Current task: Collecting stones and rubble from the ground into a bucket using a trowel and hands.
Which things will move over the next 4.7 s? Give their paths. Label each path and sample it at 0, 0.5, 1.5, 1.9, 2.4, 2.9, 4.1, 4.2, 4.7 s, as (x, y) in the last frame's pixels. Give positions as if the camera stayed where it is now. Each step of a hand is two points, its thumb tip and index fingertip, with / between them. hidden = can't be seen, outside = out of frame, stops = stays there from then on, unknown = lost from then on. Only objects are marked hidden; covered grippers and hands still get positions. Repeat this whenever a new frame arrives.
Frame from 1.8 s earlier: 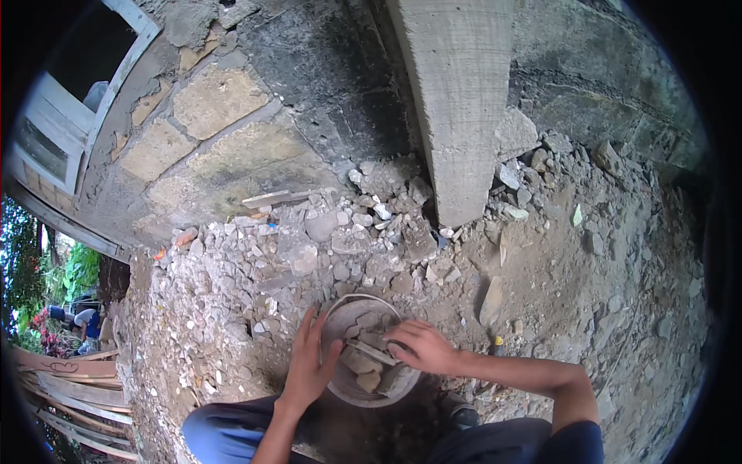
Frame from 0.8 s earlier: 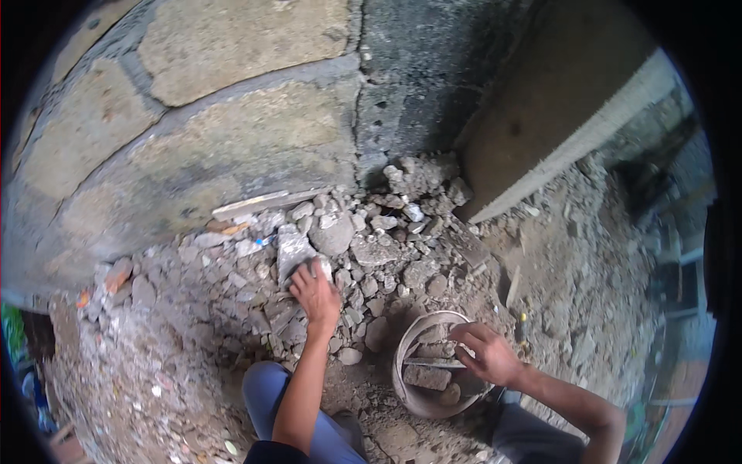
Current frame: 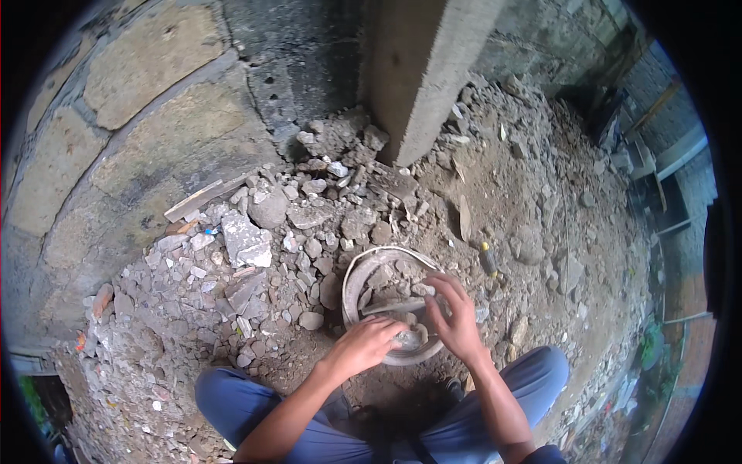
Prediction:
whitish concrete chunk: (407, 336) (390, 327) hidden hidden hidden hidden hidden hidden hidden
flat gray concrete shard: (246, 287) (246, 287) (262, 285) (282, 275) (283, 273) (320, 260) (387, 303) (386, 292) (386, 292)
left hand: (398, 341)/(404, 326) (380, 332)/(378, 308) (267, 294)/(263, 285) (312, 298)/(291, 276) (307, 284)/(294, 270) (317, 279)/(315, 256) (325, 267)/(315, 251) (311, 263)/(299, 245) (262, 248)/(231, 234)
right hand: (429, 302)/(429, 283) (407, 327)/(407, 310) (380, 335)/(369, 311) (404, 340)/(402, 319) (399, 343)/(398, 324) (416, 334)/(417, 314) (400, 317)/(404, 292) (396, 306)/(400, 282) (351, 318)/(351, 296)

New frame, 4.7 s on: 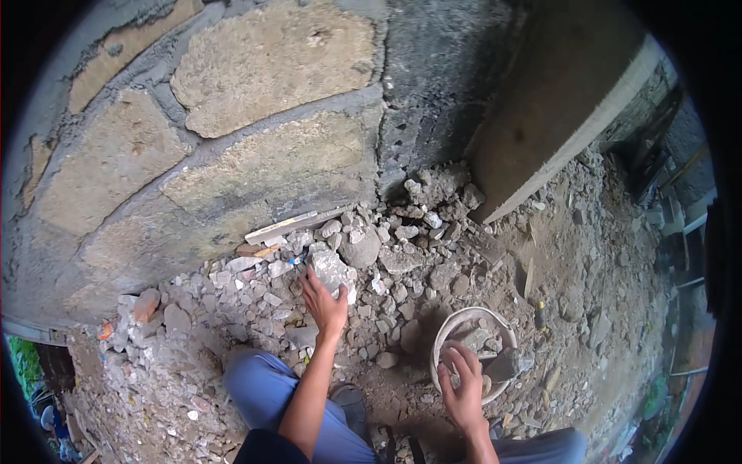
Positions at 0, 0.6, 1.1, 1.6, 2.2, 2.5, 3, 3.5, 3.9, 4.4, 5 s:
broad slab with pale green face: (332, 270) (430, 296) (498, 368) stops
narrow pale green shard: hidden hidden (376, 319) (352, 297) (479, 363) (478, 362) (476, 359) (476, 359) (476, 359) hidden hidden
flat tan concrete chunk: (401, 259) (401, 259) (401, 259) (401, 259) (401, 259) (401, 259) (407, 255) (432, 272) (510, 366) (528, 376) (528, 376)
left hand: (345, 284)/(312, 265) (418, 310)/(420, 294) (450, 334)/(449, 316) (350, 308)/(340, 295) (465, 368)/(469, 343) (384, 282)/(375, 267) (352, 278)/(346, 266) (378, 286)/(374, 271) (452, 322)/(449, 303) (458, 331)/(443, 302) (458, 343)/(438, 305)
right hand: (443, 370)/(447, 351) (516, 345)/(522, 328) (516, 374)/(522, 362) (501, 356)/(508, 342) (508, 368)/(513, 355) (453, 336)/(459, 318) (391, 270)/(394, 242) (439, 284)/(446, 256) (465, 389)/(476, 358) (502, 366)/(517, 349) (506, 368)/(513, 350)

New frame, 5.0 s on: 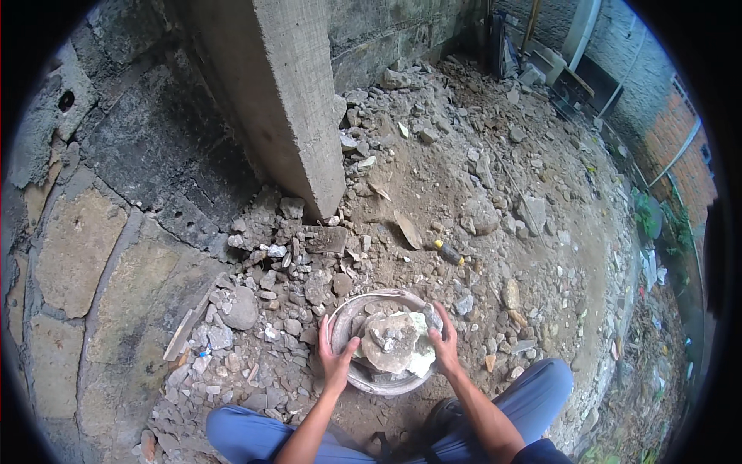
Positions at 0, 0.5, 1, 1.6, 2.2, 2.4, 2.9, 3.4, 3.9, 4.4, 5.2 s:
dusty plastic bucket: (384, 342) (379, 342) (497, 386) hidden hidden hidden hidden hidden hidden hidden hidden
left hand: (359, 339)/(328, 315) (352, 340)/(317, 309) (428, 416)/(306, 291) unknown
right hand: (429, 330)/(436, 303) (414, 337)/(433, 300) (569, 408)/(570, 334) unknown

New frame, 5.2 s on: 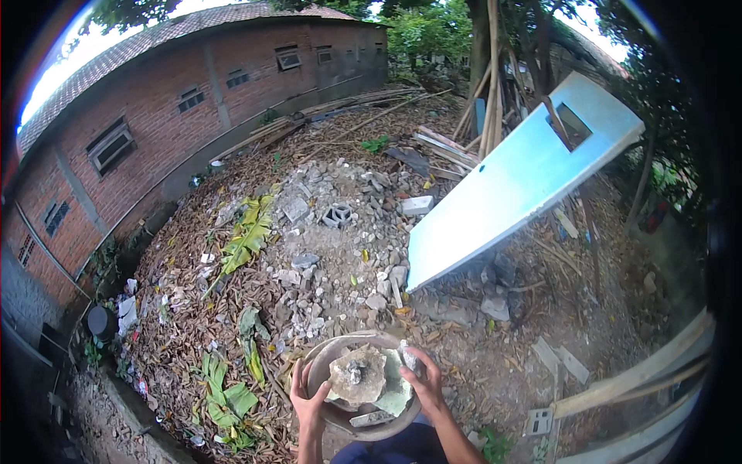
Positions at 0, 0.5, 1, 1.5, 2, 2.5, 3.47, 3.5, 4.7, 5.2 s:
dusty plastic bucket: (363, 385) (333, 249) (304, 164) (303, 124) (310, 124) (329, 163) (336, 168) stops
left hand: (328, 387)/(298, 363) (307, 252)/(282, 252) (287, 165)/(273, 169) (290, 123)/(279, 130) (301, 120)/(295, 126) (322, 158)/(318, 163) (331, 165)/(332, 164) stops
right hand: (398, 374)/(403, 354) (354, 228)/(356, 223) (321, 150)/(328, 151) (316, 116)/(323, 120) (326, 119)/(332, 126) (343, 160)/(346, 163) (346, 162)/(349, 162) (346, 162)/(349, 162) (340, 168)/(343, 166) (342, 160)/(345, 161)

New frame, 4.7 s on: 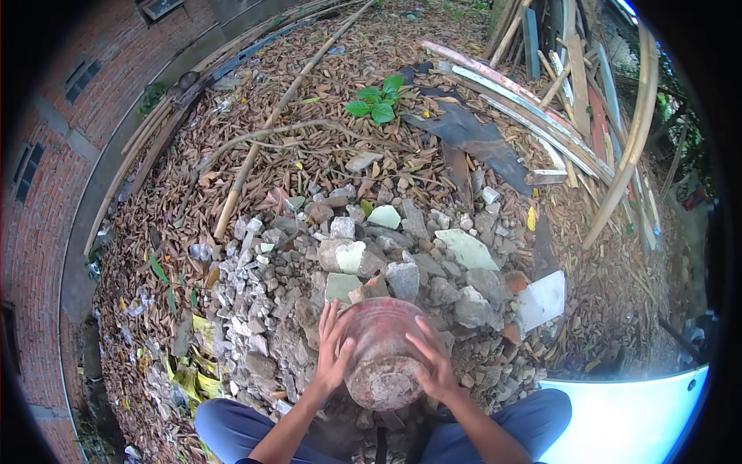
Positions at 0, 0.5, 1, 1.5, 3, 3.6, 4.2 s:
dusty plastic bucket: (383, 353) (378, 325) (378, 346) (369, 314) hidden hidden hidden
left hand: (358, 339)/(353, 310) (336, 318)/(355, 298) (311, 325)/(301, 294) (274, 332)/(283, 297) unknown
right hand: (410, 362)/(411, 331) (407, 319)/(403, 296) (434, 318)/(442, 289) (421, 326)/(439, 282) unknown

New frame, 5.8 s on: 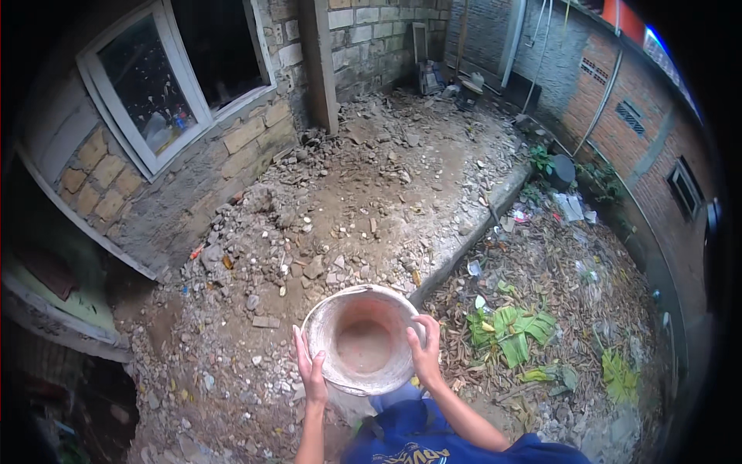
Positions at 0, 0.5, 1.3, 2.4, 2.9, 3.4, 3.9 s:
dusty plastic bucket: (363, 341) (342, 188) (378, 94) (361, 136) (352, 144) (361, 139) (367, 135)
trowel with yellow and black handle: hidden hidden (366, 79) hidden (364, 143) (368, 126) (371, 118)
left hand: (324, 358)/(297, 331) (311, 186)/(301, 178) (361, 96)/(352, 94) (352, 142)/(345, 145) (346, 144)/(340, 144) (354, 141)/(348, 140) (359, 136)/(352, 136)
right hand: (407, 333)/(413, 321) (376, 186)/(379, 188) (399, 90)/(400, 93) (372, 126)/(371, 130) (370, 154)/(368, 148) (375, 135)/(372, 130) (377, 126)/(377, 124)

